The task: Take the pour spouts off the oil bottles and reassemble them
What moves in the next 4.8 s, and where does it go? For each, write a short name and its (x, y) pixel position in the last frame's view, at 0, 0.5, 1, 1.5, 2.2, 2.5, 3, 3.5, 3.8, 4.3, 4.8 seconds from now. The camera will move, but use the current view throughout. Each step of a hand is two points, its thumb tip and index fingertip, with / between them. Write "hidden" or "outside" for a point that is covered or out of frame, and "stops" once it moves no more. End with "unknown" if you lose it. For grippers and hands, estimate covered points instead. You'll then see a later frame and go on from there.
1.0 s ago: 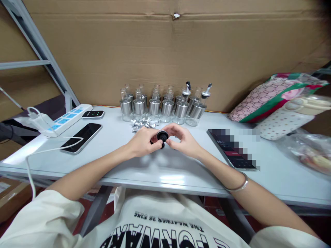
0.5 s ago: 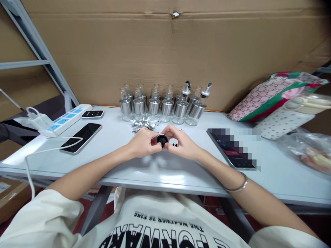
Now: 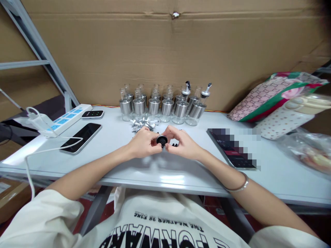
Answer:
metal pour spout with black base: (162, 141) (163, 141) (164, 131) (165, 132) (159, 134) (158, 134) (155, 135) (157, 140) (157, 138) (159, 142) (161, 140)
small black spout flip cap: hidden hidden hidden hidden hidden (183, 134) (175, 135) (167, 136) (165, 133) (167, 136) (167, 136)
left hand: (159, 146)/(153, 147) (160, 147)/(153, 148) (159, 136)/(158, 135) (166, 141)/(169, 132) (163, 139)/(163, 135) (163, 139)/(162, 137) (160, 136)/(159, 135) (162, 143)/(159, 144) (161, 140)/(158, 140) (168, 153)/(161, 143) (168, 149)/(165, 135)
right hand: (167, 146)/(165, 141) (167, 147)/(168, 143) (167, 138)/(170, 131) (167, 136)/(171, 136) (184, 129)/(184, 131) (184, 135)/(185, 135) (174, 137)/(176, 139) (167, 136)/(169, 135) (167, 136)/(167, 130) (168, 137)/(162, 133) (168, 135)/(162, 134)

